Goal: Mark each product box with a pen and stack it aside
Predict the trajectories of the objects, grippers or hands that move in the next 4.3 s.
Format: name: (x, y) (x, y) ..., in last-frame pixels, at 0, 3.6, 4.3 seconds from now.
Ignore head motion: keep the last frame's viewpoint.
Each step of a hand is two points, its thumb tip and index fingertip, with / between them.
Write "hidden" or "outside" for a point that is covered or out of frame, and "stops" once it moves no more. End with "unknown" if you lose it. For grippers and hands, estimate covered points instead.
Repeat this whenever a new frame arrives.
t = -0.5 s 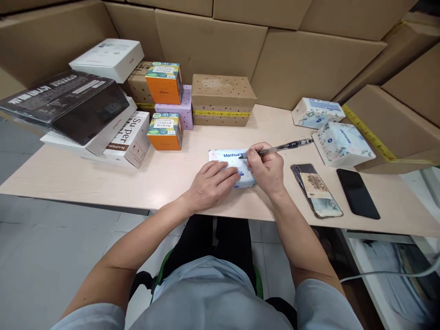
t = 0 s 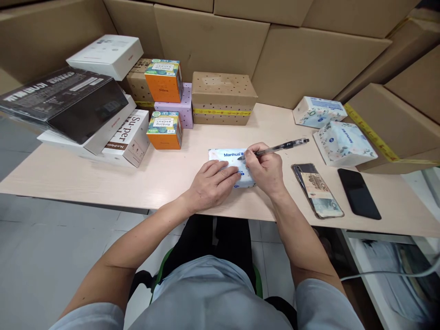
white floral tissue pack: (232, 165) (216, 157) (235, 169)
smartphone in clear case with banknote: (318, 190) (247, 205) (319, 188)
left hand: (233, 182)/(240, 176) (230, 188)/(236, 178) (226, 187)/(227, 157)
right hand: (246, 151)/(246, 158) (269, 176)/(233, 172) (309, 185)/(322, 176)

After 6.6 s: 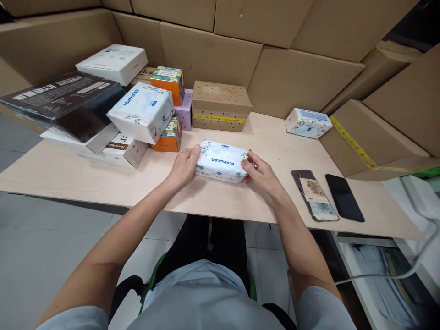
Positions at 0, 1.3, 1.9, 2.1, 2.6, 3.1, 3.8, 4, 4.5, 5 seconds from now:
white floral tissue pack: (221, 160) (224, 159) (228, 160) (227, 168) (227, 169) (229, 161) (228, 161) (229, 161) (229, 155) (227, 152)
black and clear pen: (258, 168) (258, 168) (258, 168) (258, 168) (258, 168) (258, 168) (256, 167) (273, 149) (280, 139) (270, 148)
left hand: (200, 145)/(198, 164) (201, 147)/(197, 157) (196, 146)/(196, 157) (199, 147)/(196, 165) (203, 149)/(194, 172) (199, 151)/(199, 167) (211, 167)/(211, 156) (217, 171)/(221, 159) (240, 170)/(240, 167) (238, 168)/(242, 165)
right hand: (241, 160)/(238, 152) (248, 155)/(242, 152) (254, 157)/(249, 153) (255, 155)/(250, 162) (252, 156)/(247, 164) (264, 155)/(252, 159) (252, 167)/(255, 170) (266, 149)/(270, 156) (260, 133)/(255, 133) (248, 146)/(247, 152)

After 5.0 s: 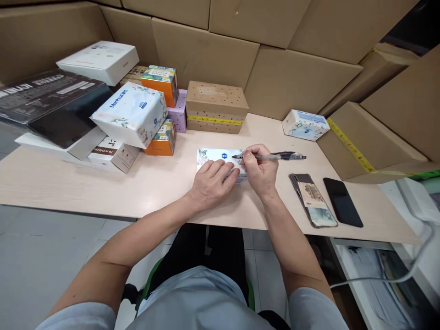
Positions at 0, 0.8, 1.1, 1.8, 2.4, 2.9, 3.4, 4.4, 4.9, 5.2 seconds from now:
white floral tissue pack: (222, 160) (222, 161) (224, 163) (223, 163) (227, 167) (207, 153) (207, 153) (224, 164) stops
black and clear pen: (269, 157) (276, 157) (265, 170) (255, 181) stops
smartphone in clear case with banknote: (313, 200) (313, 200) (313, 200) (305, 194) (304, 198) (230, 204) (230, 198) (264, 193) (292, 195) (292, 193)
left hand: (234, 174)/(238, 171) (232, 175)/(239, 172) (232, 175)/(238, 172) (228, 177)/(236, 173) (220, 170)/(222, 169) (218, 168)/(218, 166) (222, 172)/(219, 167) (224, 172)/(221, 165) (220, 175)/(217, 146) (210, 176)/(211, 149)
right hand: (245, 151)/(243, 157) (252, 146)/(249, 151) (259, 165)/(254, 156) (296, 197)/(309, 189) (324, 199)/(287, 177) (253, 184)/(211, 179) (251, 181)/(215, 180) (285, 183)/(251, 171) (285, 196)/(292, 189) (285, 195)/(291, 187)

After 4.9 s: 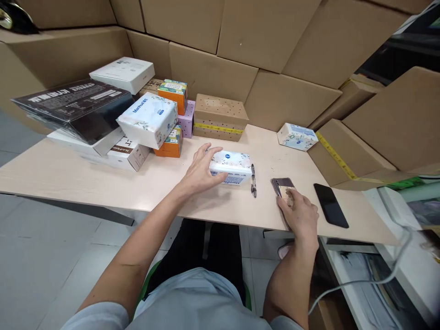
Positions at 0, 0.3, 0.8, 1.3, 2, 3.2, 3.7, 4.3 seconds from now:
white floral tissue pack: (230, 167) (228, 167) (221, 88) (213, 87) stops
white floral tissue pack: (297, 137) (297, 137) (297, 137) (295, 134) (267, 141) (230, 155) stops
left hand: (224, 175)/(221, 149) (215, 176)/(216, 152) (216, 89)/(203, 74) (235, 184)/(238, 183) (227, 167)/(232, 162) (215, 144)/(212, 141) (210, 147)/(212, 147) (220, 152)/(207, 144)
right hand: (280, 198)/(287, 192) (280, 196)/(286, 190) (294, 182)/(298, 175) (289, 136)/(311, 130) (265, 149)/(270, 138) (257, 151)/(246, 159) (247, 154)/(241, 156) (245, 158)/(245, 148)

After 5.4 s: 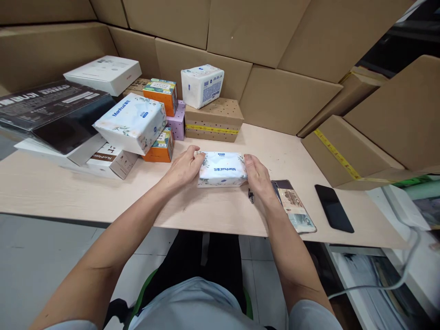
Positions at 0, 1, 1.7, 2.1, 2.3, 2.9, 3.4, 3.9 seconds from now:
white floral tissue pack: (222, 169) (224, 163) (230, 167) (233, 172) stops
black and clear pen: (250, 193) (250, 193) (281, 151) (279, 155) (268, 157) (262, 157) (287, 153) (258, 185)
left hand: (202, 152)/(202, 151) (205, 155)/(207, 156) (223, 174)/(226, 164) (229, 180)/(234, 172) stops
right hand: (247, 155)/(239, 160) (256, 154)/(253, 163) (281, 152)/(287, 144) (261, 151)/(256, 152) (247, 155)/(246, 161) (243, 156)/(242, 164) (270, 152)/(271, 159) (260, 175)/(262, 178)

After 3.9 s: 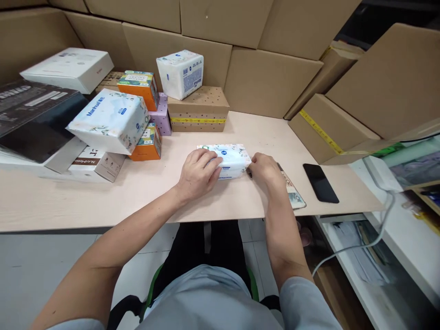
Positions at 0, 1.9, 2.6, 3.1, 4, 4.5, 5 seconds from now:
white floral tissue pack: (225, 160) hidden hidden (197, 152) (213, 164) (207, 160) (250, 146)
black and clear pen: (250, 171) hidden hidden hidden (237, 164) stops
smartphone in clear case with banknote: (291, 191) (202, 183) (196, 186) (193, 188) (263, 181) (245, 195) (245, 195)
right hand: (251, 162)/(253, 165) (237, 165)/(208, 168) (237, 165)/(207, 165) (240, 164)/(211, 164) (259, 182)/(269, 175) (227, 171)/(225, 143) unknown

